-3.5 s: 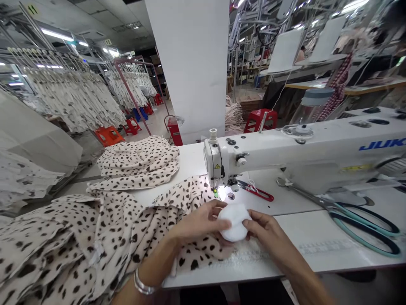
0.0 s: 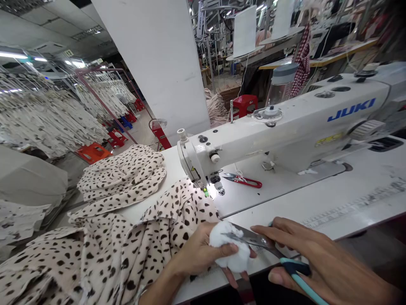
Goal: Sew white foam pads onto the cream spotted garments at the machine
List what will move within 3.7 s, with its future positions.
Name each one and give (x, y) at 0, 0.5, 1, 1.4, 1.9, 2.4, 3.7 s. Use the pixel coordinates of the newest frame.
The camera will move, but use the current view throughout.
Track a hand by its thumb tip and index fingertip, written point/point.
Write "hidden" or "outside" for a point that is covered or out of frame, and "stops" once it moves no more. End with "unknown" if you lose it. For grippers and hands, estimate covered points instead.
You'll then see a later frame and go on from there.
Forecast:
white foam pad, curved rim: (228, 247) (227, 248) (228, 258) (232, 270) (233, 261) (242, 273) (236, 275)
white foam pad, rounded: (228, 247) (227, 248) (228, 258) (232, 270) (233, 261) (242, 273) (236, 275)
large teal-handled scissors: (279, 257) (278, 262) (276, 268) (273, 274) (275, 271) (286, 291) (283, 299)
left hand: (239, 244)/(250, 242) (238, 245)/(253, 250) (237, 251)/(248, 257) (242, 264)/(248, 268) (240, 251)/(247, 252) (254, 261)/(245, 267) (247, 259)/(247, 268)

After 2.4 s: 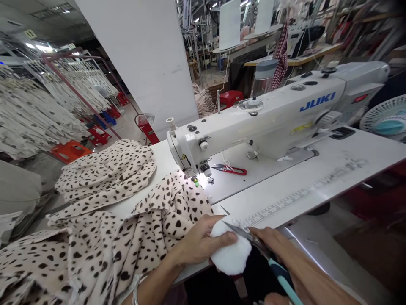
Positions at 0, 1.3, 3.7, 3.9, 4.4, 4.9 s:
white foam pad, curved rim: (230, 247) (225, 250) (211, 207) (211, 209) (220, 229) (221, 234)
white foam pad, rounded: (230, 247) (225, 250) (211, 207) (211, 209) (220, 229) (221, 234)
large teal-handled scissors: (266, 255) (263, 262) (269, 215) (267, 216) (261, 226) (265, 223)
left hand: (240, 234)/(233, 242) (235, 233)/(235, 244) (219, 206)/(218, 200) (219, 207)/(220, 204) (222, 216)/(226, 220) (224, 220)/(228, 226)
right hand: (261, 292)/(246, 228) (259, 304)/(247, 228) (266, 229)/(259, 206) (267, 231)/(258, 207) (264, 244)/(249, 213) (257, 240)/(247, 221)

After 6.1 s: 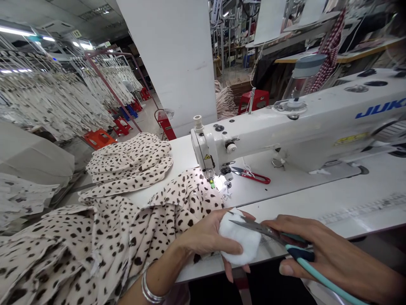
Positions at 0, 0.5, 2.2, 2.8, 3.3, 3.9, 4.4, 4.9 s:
white foam pad, curved rim: (240, 237) (238, 236) (232, 221) (216, 214) (197, 207) (210, 211) (204, 204) (205, 210)
white foam pad, rounded: (240, 237) (238, 236) (232, 220) (263, 195) (261, 197) (263, 193) stops
large teal-handled scissors: (289, 244) (286, 255) (297, 181) (306, 180) stops
left hand: (249, 255)/(257, 220) (243, 253)/(257, 220) (243, 247)/(245, 205) (215, 194)/(231, 196) (206, 213)/(210, 196) (208, 229)/(212, 186) (202, 210)/(204, 187) (202, 203)/(201, 200)
right hand: (278, 261)/(259, 228) (272, 267)/(276, 262) (299, 179)/(297, 173) (263, 191)/(266, 189) (263, 192)/(268, 184) (219, 207)/(221, 207) (230, 200)/(224, 199) (236, 205)/(232, 214)

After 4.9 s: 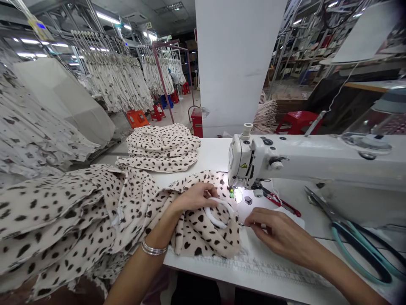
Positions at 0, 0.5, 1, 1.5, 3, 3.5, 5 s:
white foam pad, curved rim: (219, 213) (218, 214) (225, 206) (227, 207) (224, 198) (224, 198) (225, 194)
cream spotted garment: (185, 212) (185, 212) (185, 212) (185, 212) (184, 208) (186, 208) (185, 203)
left hand: (219, 205)/(217, 202) (220, 210)/(219, 207) (226, 200)/(225, 201) (227, 198)/(224, 198) (227, 206)/(235, 204) (222, 206)/(231, 203) (223, 198)/(231, 196)
right hand: (255, 221)/(246, 228) (259, 221)/(246, 220) (253, 230)/(236, 221) (253, 229)/(237, 222) (241, 222)/(229, 218) (243, 218)/(230, 211) (240, 214)/(228, 208)

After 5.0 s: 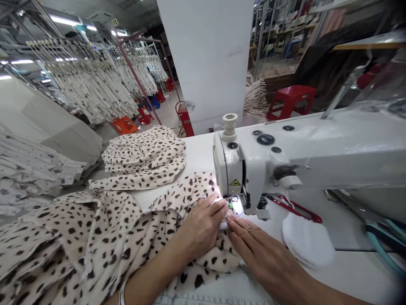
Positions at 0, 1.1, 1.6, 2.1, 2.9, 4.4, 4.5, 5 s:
white foam pad, curved rim: (221, 212) (220, 210) (218, 209) (217, 207) (215, 199) (212, 195) (213, 193) (197, 198)
cream spotted garment: (174, 229) (177, 226) (176, 225) (172, 224) (173, 219) (170, 224) (169, 223) (158, 229)
red thread snips: (296, 208) (286, 206) (257, 221) (251, 219) (248, 217) (295, 202) stops
left hand: (220, 217)/(231, 213) (230, 234)/(237, 227) (229, 233)/(240, 226) (222, 228)/(235, 222) (224, 217)/(231, 215) (214, 206)/(228, 213) (215, 206)/(228, 212) (208, 216)/(214, 208)
right hand: (244, 240)/(228, 231) (304, 215)/(272, 207) (262, 220)/(264, 228) (256, 218)/(256, 222) (252, 222)/(254, 221) (244, 243)/(231, 236) (244, 244)/(233, 239) outside

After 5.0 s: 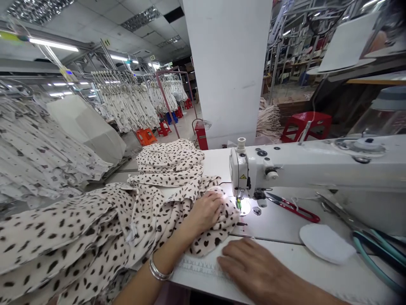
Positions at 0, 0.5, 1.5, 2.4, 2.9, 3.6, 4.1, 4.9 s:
white foam pad, curved rim: (214, 193) (210, 205) (197, 233) (200, 200) (217, 199) (210, 192) stops
white foam pad, rounded: (326, 243) (326, 243) (326, 243) (326, 243) (326, 243) (326, 243) (329, 244) (232, 236)
cream spotted garment: (183, 213) (178, 213) (172, 232) (176, 227) (184, 231) (184, 223) (184, 225) (181, 223)
left hand: (222, 207)/(227, 203) (202, 196)/(213, 196) (190, 232)/(203, 227) (196, 191)/(201, 192) (224, 225)/(237, 215) (233, 211)/(232, 199) (233, 233)/(243, 234) (240, 229)/(245, 219)
right hand: (231, 265)/(219, 260) (241, 301)/(238, 279) (226, 267)/(214, 266) (208, 285)/(197, 281) (247, 282)/(248, 243) (234, 289)/(236, 255) (326, 241)/(329, 232) (249, 230)/(236, 228)

